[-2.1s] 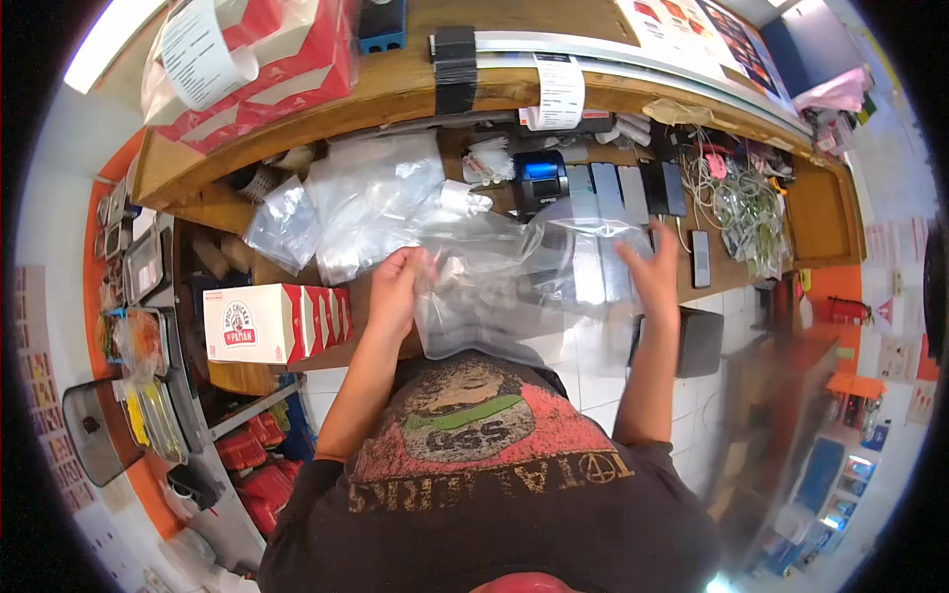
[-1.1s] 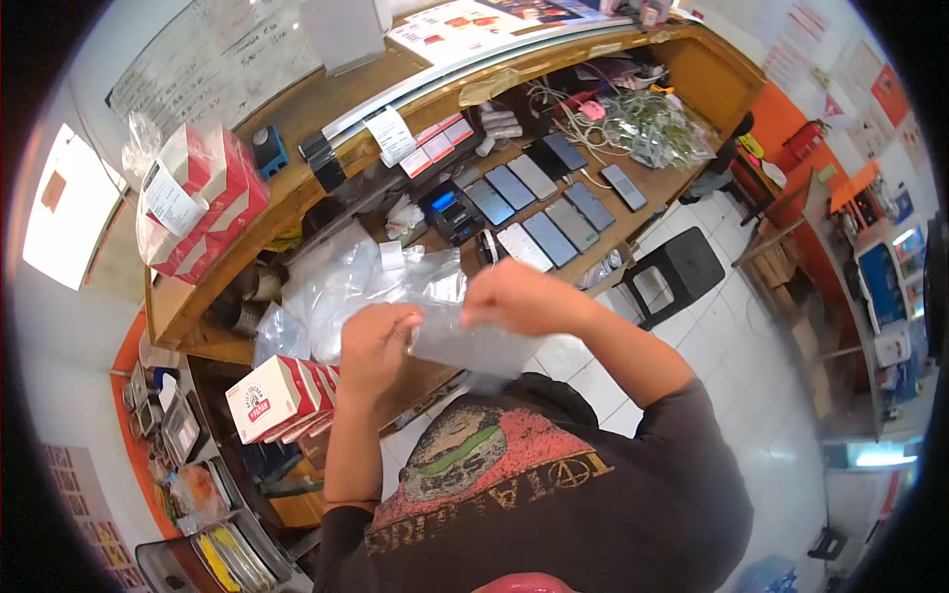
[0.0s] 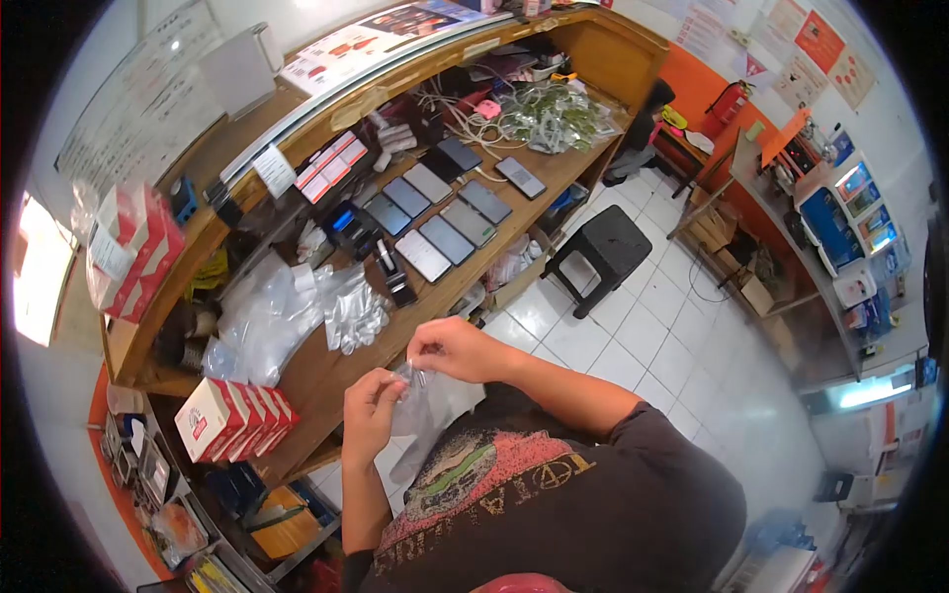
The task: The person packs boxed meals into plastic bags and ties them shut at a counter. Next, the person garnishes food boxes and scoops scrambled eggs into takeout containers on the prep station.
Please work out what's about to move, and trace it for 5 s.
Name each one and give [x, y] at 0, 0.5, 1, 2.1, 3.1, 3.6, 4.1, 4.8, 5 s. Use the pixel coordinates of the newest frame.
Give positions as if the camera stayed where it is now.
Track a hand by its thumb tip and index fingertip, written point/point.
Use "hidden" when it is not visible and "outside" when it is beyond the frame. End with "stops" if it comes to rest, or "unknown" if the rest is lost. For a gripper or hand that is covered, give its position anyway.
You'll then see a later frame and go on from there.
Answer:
large clear plastic bag: [424, 411] [470, 281] [502, 274] [512, 293] [537, 316] [546, 305] [551, 302] [534, 295] [532, 301]
left hand: [402, 381]/[402, 388] [469, 307]/[454, 304] [485, 313]/[472, 301] [496, 302]/[494, 303] [537, 295]/[533, 288] [539, 281]/[534, 286] [534, 269]/[531, 276] [526, 283]/[524, 288] [524, 293]/[523, 296]
right hand: [418, 365]/[421, 360] [486, 304]/[490, 311] [477, 304]/[478, 311] [494, 290]/[495, 297] [556, 307]/[550, 301] [553, 283]/[550, 283] [551, 279]/[550, 278] [546, 282]/[546, 280] [540, 290]/[539, 286]

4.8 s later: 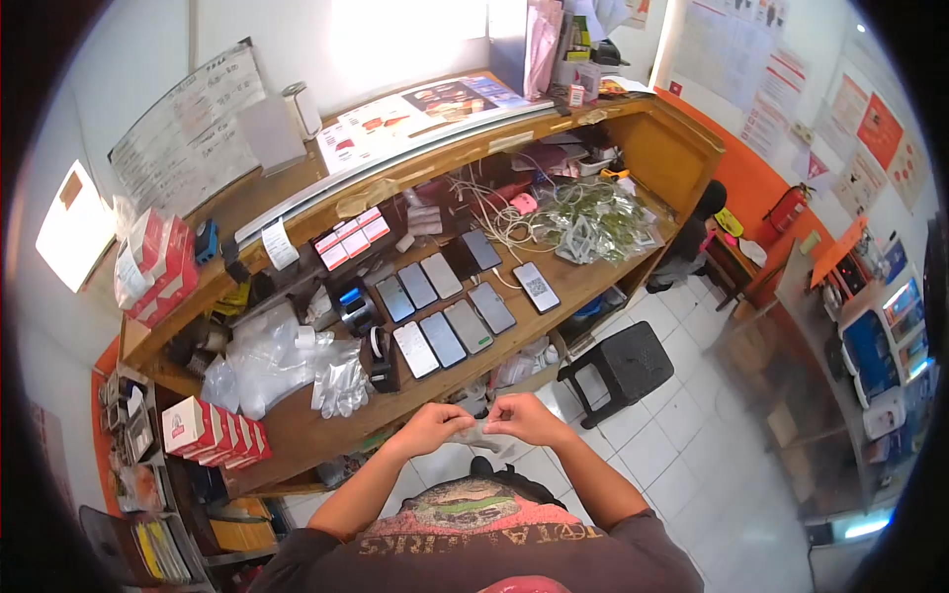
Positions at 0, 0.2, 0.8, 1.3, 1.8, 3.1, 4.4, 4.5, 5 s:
large clear plastic bag: [474, 437] [471, 442] [468, 451] [459, 448] [458, 450] [487, 428] [477, 433] [465, 436] [466, 409]
left hand: [469, 425]/[469, 427] [465, 433]/[466, 434] [464, 451]/[462, 451] [466, 442]/[464, 443] [463, 413]/[462, 419] [468, 388]/[457, 381] [414, 400]/[412, 413] [408, 401]/[407, 413] [403, 396]/[389, 416]
right hand: [489, 429]/[492, 426] [480, 435]/[483, 430] [476, 442]/[478, 440] [476, 426]/[476, 419] [471, 412]/[467, 410] [485, 411]/[491, 411] [507, 435]/[513, 421] [497, 442]/[500, 430] [529, 406]/[537, 406]

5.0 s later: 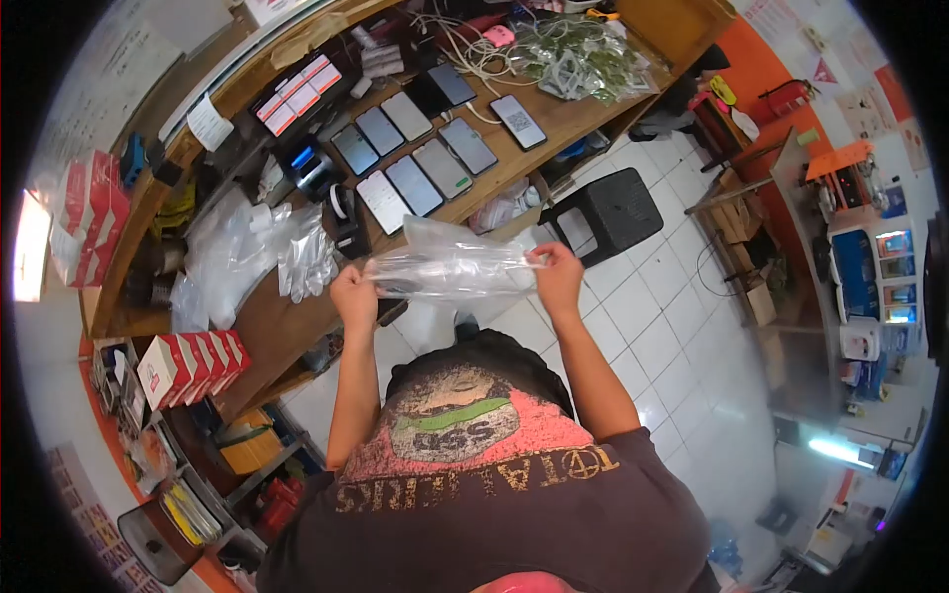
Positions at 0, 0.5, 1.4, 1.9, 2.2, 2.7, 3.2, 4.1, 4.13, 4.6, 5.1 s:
large clear plastic bag: [451, 267] [451, 275] [523, 238] [457, 291] [366, 337] [262, 380] [221, 390] [220, 354] [222, 356] [229, 357] [229, 353]
red and white meal box: [162, 371] [162, 371] [162, 371] [162, 371] [162, 371] [162, 371] [149, 377] [241, 325] [246, 316] [237, 317] [250, 309]
left hand: [375, 261]/[362, 289] [353, 286]/[351, 282] [414, 228]/[407, 229] [371, 312]/[375, 311] [288, 372]/[290, 379] [262, 428]/[264, 427] [210, 401]/[222, 398] [223, 392]/[229, 395] [226, 394]/[231, 396] [230, 402]/[237, 405] [226, 395]/[231, 398]
right hand: [526, 258]/[534, 257] [536, 248]/[548, 264] [635, 226]/[631, 216] [560, 285]/[558, 277] [475, 311]/[465, 295] [161, 348]/[148, 321] [146, 399]/[125, 351] [240, 349]/[237, 292] [242, 344]/[241, 287] [228, 337]/[235, 278] [257, 338]/[250, 290]

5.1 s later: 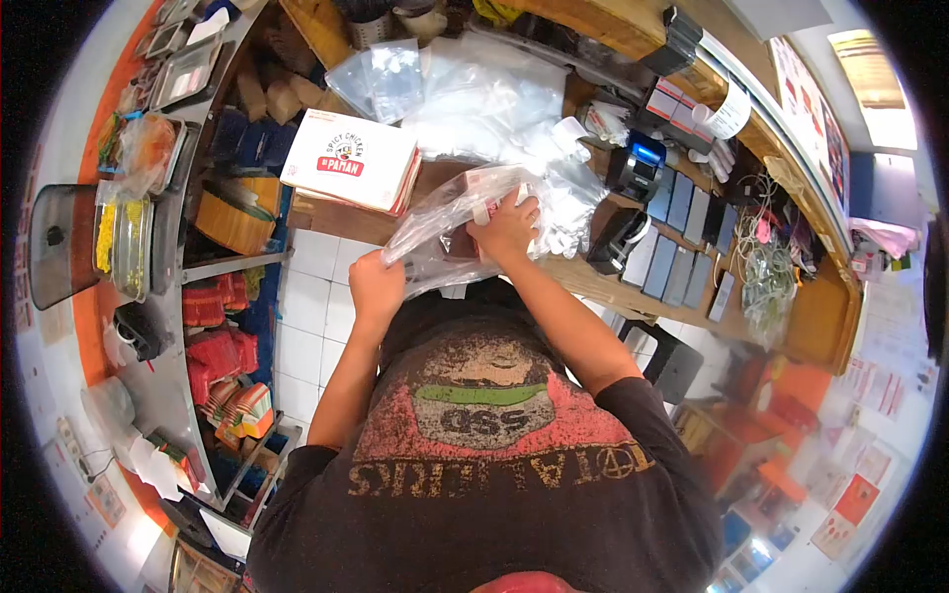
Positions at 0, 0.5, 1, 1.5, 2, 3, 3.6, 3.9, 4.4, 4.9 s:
large clear plastic bag: [452, 230] [435, 264] [449, 274] [466, 241] [474, 241] [458, 211] [468, 219] [461, 222] [454, 208] [433, 235]
red and white meal box: [350, 159] [350, 158] [419, 188] [447, 224] [456, 219] [441, 209] [441, 209] [441, 209] [441, 209] hidden
red and white meal box: [353, 200] [353, 200] [353, 200] [353, 200] [353, 200] [534, 270] [517, 200] stops
red and white meal box: [369, 178] [369, 178] [369, 178] [369, 178] [369, 178] [369, 178] [369, 178] [361, 163] [482, 272] [415, 235]
left hand: [395, 259]/[391, 264] [402, 266]/[395, 269] [396, 244]/[401, 274] [449, 277]/[448, 285] [437, 263]/[440, 265] [417, 211]/[429, 244] [412, 218]/[415, 219] [437, 261]/[427, 248] [422, 234]/[415, 241] [440, 264]/[445, 262]
right hand: [470, 231]/[515, 188] [383, 194]/[403, 140] [390, 220]/[400, 112] [430, 243]/[465, 207] [445, 234]/[466, 214] [535, 293]/[508, 219] [465, 216]/[475, 215] [358, 203]/[353, 133] [476, 282]/[466, 213] [455, 230]/[461, 209]

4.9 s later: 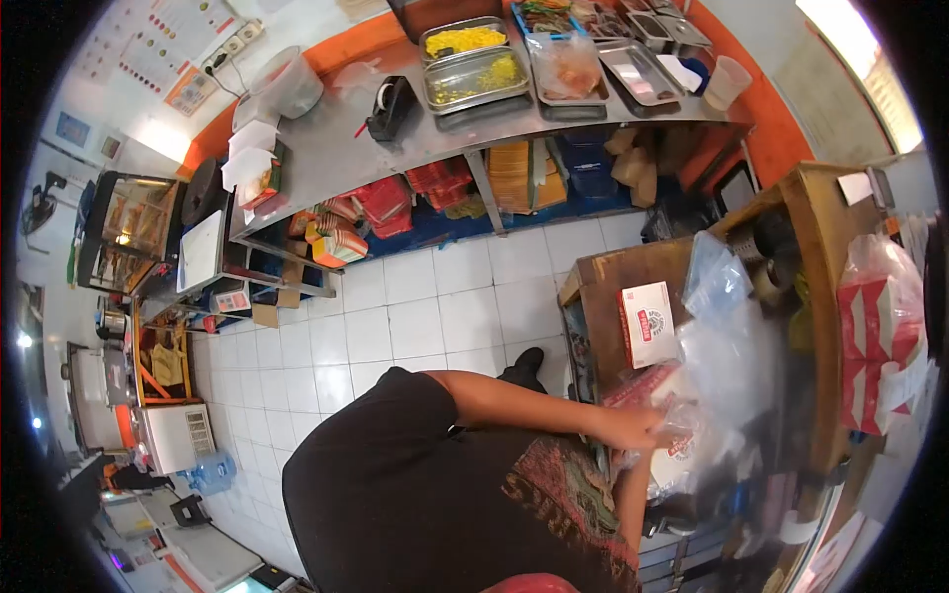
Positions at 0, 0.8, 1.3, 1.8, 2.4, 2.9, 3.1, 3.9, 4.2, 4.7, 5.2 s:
large clear plastic bag: [663, 423] [653, 423] [624, 426] [662, 429] [671, 446] [693, 432] [693, 421] [661, 364] stops
red and white meal box: [679, 457] [679, 457] [679, 457] [679, 457] [679, 457] [704, 508] [702, 498] [686, 434] stops
red and white meal box: [641, 397] [755, 463] [755, 463] [755, 463] [755, 463] [698, 500] [707, 476] [671, 393] stops
red and white meal box: [648, 325] [663, 325] [731, 364] [682, 467] [716, 477] [713, 510] [720, 498] [692, 427] stops
clear disposable plastic glove: hidden hidden hidden hidden hidden hidden hidden [703, 489] [696, 539] [690, 560] [680, 560]
clear disposable plastic glove: hidden hidden hidden hidden hidden hidden hidden hidden hidden [669, 490] [686, 515]
left hand: [655, 445]/[649, 441] [600, 437]/[595, 428] [609, 421]/[598, 414] [664, 443]/[663, 440] [700, 443]/[688, 444] [754, 464]/[768, 439] [759, 445]/[771, 422] [690, 551]/[712, 543] [690, 490]/[714, 490] [679, 482]/[679, 480] [699, 499]/[706, 498]
right hand: [649, 420]/[662, 413] [623, 325]/[672, 295] [704, 356]/[760, 329] [664, 448]/[695, 430] [704, 500]/[707, 508] [759, 520]/[753, 514] [767, 521]/[758, 511] [715, 507]/[718, 505] [698, 553]/[703, 549] [689, 573]/[697, 570] [679, 574]/[685, 572]

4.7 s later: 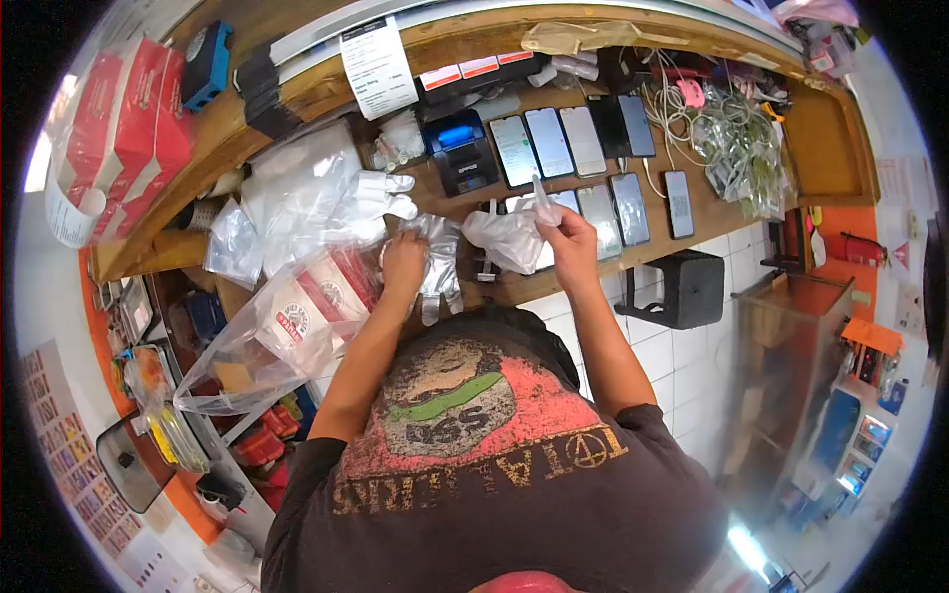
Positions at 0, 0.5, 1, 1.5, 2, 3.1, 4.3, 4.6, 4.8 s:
large clear plastic bag: [282, 329] [282, 329] [282, 329] [282, 329] [282, 329] [283, 335] [329, 301] [353, 286] [343, 289]
clear disposable plastic glove: [509, 234] [521, 237] [529, 244] [539, 248] [494, 197] [258, 332] hidden hidden hidden
clear disposable plastic glove: [433, 259] [434, 258] [437, 249] [441, 253] [403, 259] [235, 333] hidden hidden hidden
left hand: [420, 250]/[420, 247] [407, 247]/[406, 237] [405, 251]/[411, 246] [418, 242]/[416, 244] [383, 260]/[377, 258] [189, 395]/[157, 409] [219, 402]/[181, 381] [302, 355]/[275, 325] [286, 333]/[277, 321]
right hand: [539, 225]/[537, 208] [551, 230]/[552, 216] [554, 237]/[554, 226] [562, 243]/[561, 230] [537, 196]/[529, 189] [248, 337]/[247, 320] [313, 356]/[278, 338] [310, 363]/[275, 295] [294, 348]/[273, 330]

